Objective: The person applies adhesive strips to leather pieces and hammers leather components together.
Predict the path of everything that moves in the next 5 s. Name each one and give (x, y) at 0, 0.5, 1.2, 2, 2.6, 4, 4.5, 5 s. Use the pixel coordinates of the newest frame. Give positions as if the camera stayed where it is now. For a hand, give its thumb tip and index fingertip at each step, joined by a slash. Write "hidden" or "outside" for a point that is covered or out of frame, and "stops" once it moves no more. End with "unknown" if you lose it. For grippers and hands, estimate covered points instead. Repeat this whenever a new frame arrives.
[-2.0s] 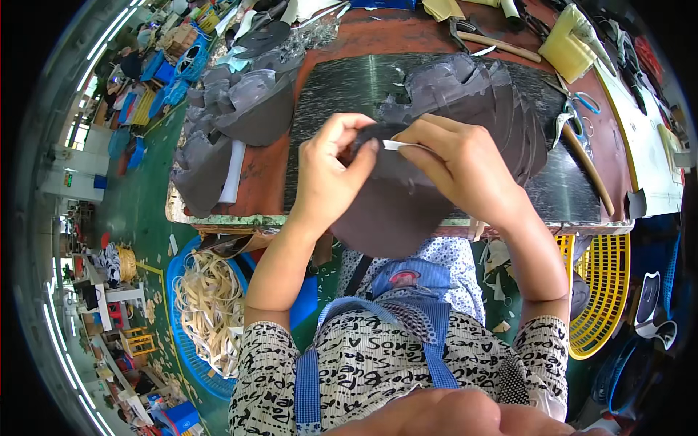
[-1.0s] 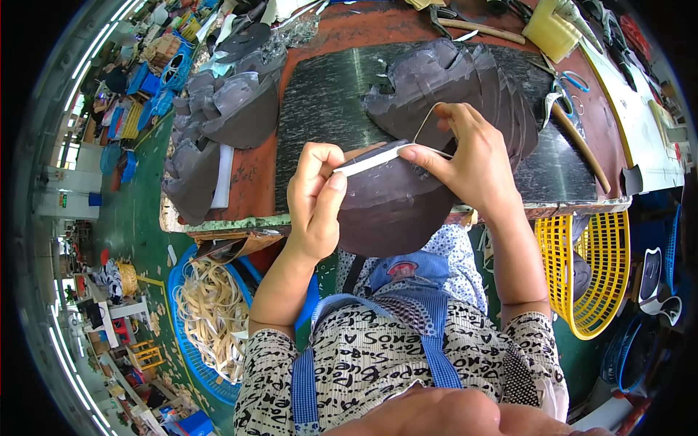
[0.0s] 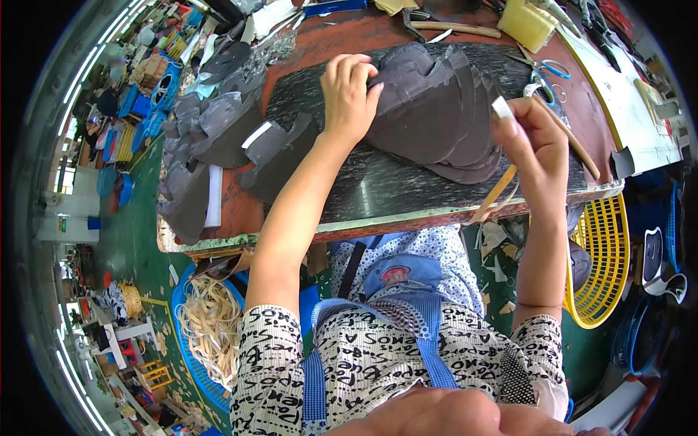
dark brown leather piece: (410, 104) (408, 176) (402, 191) (295, 144) (295, 144) hidden hidden hidden
dark brown leather piece: hidden (426, 72) (426, 72) (430, 146) (419, 174) (289, 140) (289, 140) hidden
dark brown leather piece: hidden hidden hidden hidden (423, 81) (423, 175) (423, 175) (342, 161)
white adhesive tape with tan backing: (505, 118) (421, 118) (425, 120) (467, 111) (464, 113) (436, 115) (457, 109) (472, 101)
left hand: (376, 83)/(366, 61) (397, 129)/(397, 107) (386, 160)/(371, 157) (428, 98)/(430, 79) (379, 119)/(378, 109) (413, 126)/(409, 109) (373, 125)/(372, 120) (308, 109)/(293, 101)
right hand: (499, 118)/(495, 118) (419, 123)/(420, 113) (422, 144)/(437, 133) (459, 117)/(464, 106) (457, 123)/(486, 103) (426, 121)/(431, 111) (441, 121)/(479, 101) (497, 110)/(509, 121)

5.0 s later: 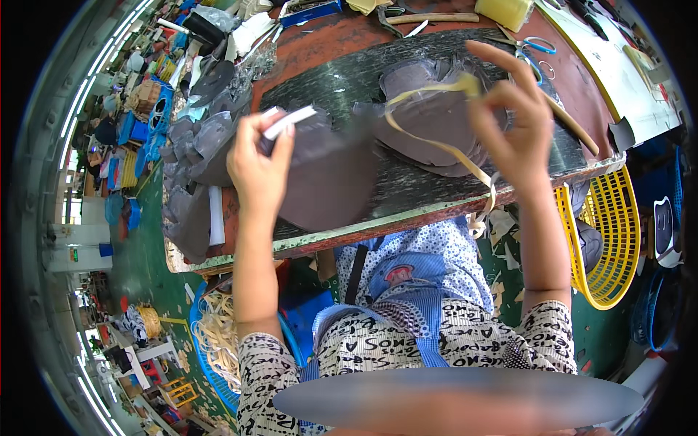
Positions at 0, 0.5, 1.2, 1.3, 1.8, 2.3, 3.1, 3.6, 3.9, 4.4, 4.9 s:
dark brown leather piece: (322, 172) (271, 153) (271, 153) (271, 153) hidden hidden hidden hidden hidden hidden hidden
dark brown leather piece: (420, 109) (421, 100) (405, 178) (402, 179) (316, 150) (276, 146) (276, 146) hidden hidden hidden hidden
dark brown leather piece: hidden hidden (417, 83) (417, 83) (417, 83) (410, 112) (400, 180) (348, 178) (292, 159) stops
dark brown leather piece: hidden hidden hidden hidden hidden hidden (426, 87) (426, 87) (438, 115) (423, 184) (419, 182)
white adhesive tape with tan backing: (447, 93) (480, 107) (439, 111) (438, 108) (514, 131) (470, 118) (442, 116) (488, 105) (494, 119) (436, 119) (453, 111)
left hand: (290, 124)/(275, 117) (385, 72)/(374, 57) (357, 127)/(354, 122) (358, 133)/(352, 130) (313, 112)/(297, 88) (378, 79)/(371, 64) (361, 135)/(362, 129) (311, 131)/(302, 125) (398, 102)/(387, 81) (420, 130)/(418, 112) (382, 134)/(383, 130)
right hand: (474, 98)/(489, 108) (468, 112)/(474, 104) (440, 122)/(471, 107) (433, 121)/(467, 104) (505, 114)/(516, 128) (463, 125)/(467, 114) (438, 131)/(473, 109) (480, 109)/(491, 113) (490, 115)/(496, 127) (439, 126)/(438, 113) (447, 118)/(480, 102)

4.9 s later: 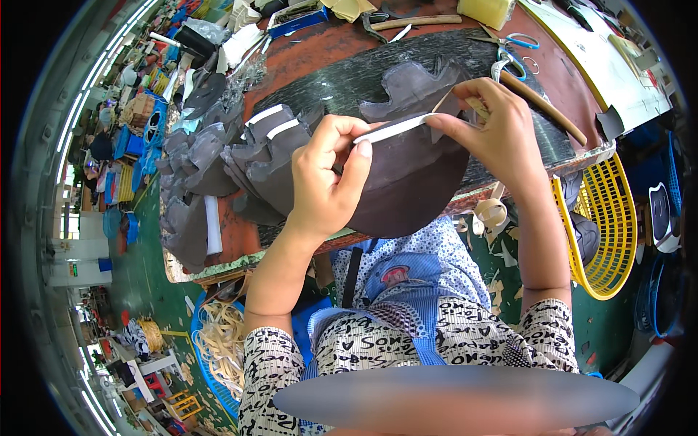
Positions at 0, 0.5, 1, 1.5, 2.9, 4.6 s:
dark brown leather piece: (404, 180) (309, 161) (281, 159) (281, 159) hidden hidden
dark brown leather piece: (412, 89) (412, 89) (424, 118) (406, 173) (283, 155) hidden
dark brown leather piece: hidden hidden hidden (425, 84) (419, 174) (277, 149)
dark brown leather piece: hidden hidden hidden hidden (430, 73) (406, 181)
white adhesive tape with tan backing: (436, 111) (488, 131) (464, 111) (432, 114) (438, 113) (422, 114)
left hand: (368, 137)/(368, 134) (332, 106)/(317, 76) (398, 80)/(389, 62) (384, 122)/(378, 121) (413, 117)/(405, 90) (402, 126)/(397, 109)
right hand: (431, 119)/(463, 101) (479, 105)/(485, 120) (460, 115)/(463, 106) (432, 127)/(453, 111) (439, 117)/(439, 104) (419, 118)/(419, 108)

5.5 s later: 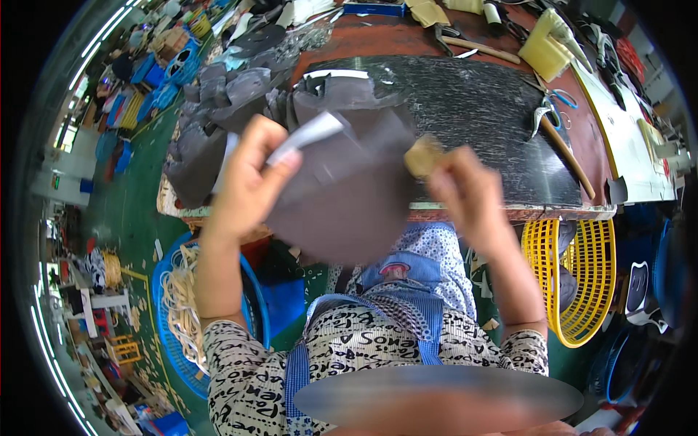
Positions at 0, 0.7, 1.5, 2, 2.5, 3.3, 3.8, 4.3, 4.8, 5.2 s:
dark brown leather piece: (338, 96) (338, 96) (338, 96) (338, 96) (356, 120) (439, 197) (438, 205) (437, 212) (432, 208) (484, 104)
dark brown leather piece: (340, 187) (428, 200) (435, 205) (435, 209) (490, 123) (485, 116) stops
white adhesive tape with tan backing: (423, 158) (363, 238) hidden hidden hidden hidden hidden hidden hidden hidden
left hand: (306, 149)/(292, 146) (426, 149)/(431, 143) (414, 187)/(424, 172) (398, 228)/(406, 196) (333, 102)/(335, 79) (419, 165)/(428, 142) (411, 187)/(420, 166) (400, 228)/(408, 189) (373, 150)/(380, 129) (332, 116)/(331, 96)
right hand: (425, 181)/(428, 171) (412, 230)/(424, 179) (453, 198)/(446, 180) (460, 213)/(459, 174) (504, 94)/(512, 83) (425, 214)/(424, 178) (456, 190)/(445, 167) (460, 209)/(457, 174) (450, 166)/(451, 143) (511, 87)/(518, 70)

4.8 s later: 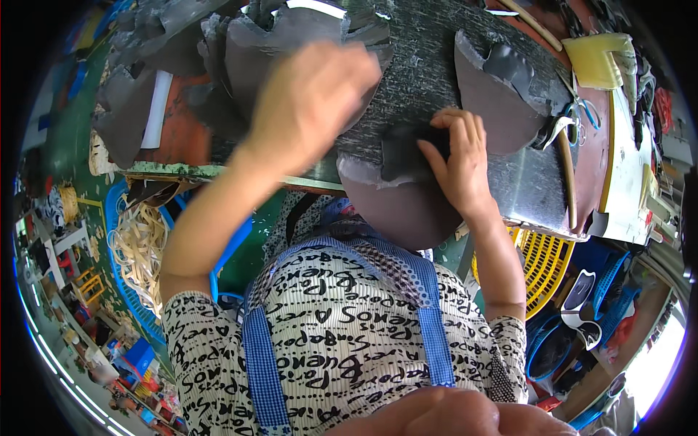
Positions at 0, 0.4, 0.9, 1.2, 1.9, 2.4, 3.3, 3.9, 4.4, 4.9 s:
dark brown leather piece: hidden hidden (304, 74) (304, 74) (304, 74) (304, 74) (304, 74) (304, 74) (313, 74) (389, 170)
dark brown leather piece: (262, 60) (323, 84) (392, 170) (399, 173) (397, 182) (406, 125) (402, 120) (403, 130) (501, 84) (509, 89)
dark brown leather piece: (404, 183) (507, 87) (510, 97) (510, 97) (510, 97) (510, 97) (510, 97) (510, 97) hidden hidden
left hand: (346, 103)/(361, 79) (296, 54)/(299, 29) (383, 105)/(401, 90) (389, 120)/(410, 91) (367, 174)/(382, 130) (383, 174)/(401, 165) (405, 182)/(408, 172) (377, 162)/(378, 130) (293, 36)/(283, 29) (377, 100)/(389, 89)
right hand: (437, 135)/(447, 113) (546, 82)/(563, 69) (373, 198)/(381, 145) (383, 178)/(394, 144) (394, 180)/(399, 125) (418, 205)/(424, 175) (416, 178)/(423, 174) (417, 223)/(402, 180) (524, 42)/(547, 28) (374, 194)/(377, 148)

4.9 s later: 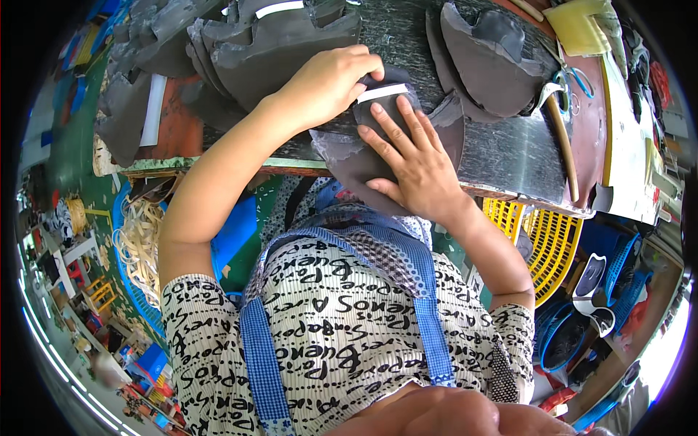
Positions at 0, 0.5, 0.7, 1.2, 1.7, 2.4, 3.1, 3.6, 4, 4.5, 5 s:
dark brown leather piece: hidden hidden hidden hidden hidden (270, 52) (270, 52) (270, 52) (273, 49) (320, 79) (369, 138)
dark brown leather piece: (278, 60) (278, 60) (278, 60) (278, 60) (304, 69) (359, 151) (366, 160) (368, 157) (453, 82) (486, 63) (486, 63)
dark brown leather piece: (382, 153) (391, 159) (388, 164) (392, 158) (482, 60) (487, 65) (487, 65) (487, 65) hidden hidden hidden
left hand: (364, 85)/(375, 74) (355, 119)/(369, 92) (354, 130)/(372, 98) (348, 155)/(356, 123) (287, 40)/(272, 28) (348, 81)/(370, 54) (333, 125)/(353, 90) (336, 141)/(342, 98) (263, 15)/outside (300, 46)/(286, 35) (345, 76)/(359, 53)
right hand: (368, 176)/(366, 130) (414, 107)/(404, 76) (415, 125)/(400, 98) (399, 138)/(407, 89) (496, 52)/(512, 34) (341, 166)/(350, 124) (390, 124)/(380, 98) (386, 123)/(394, 81) (477, 31)/(493, 8) (457, 72)/(478, 39) (343, 165)/(343, 111)

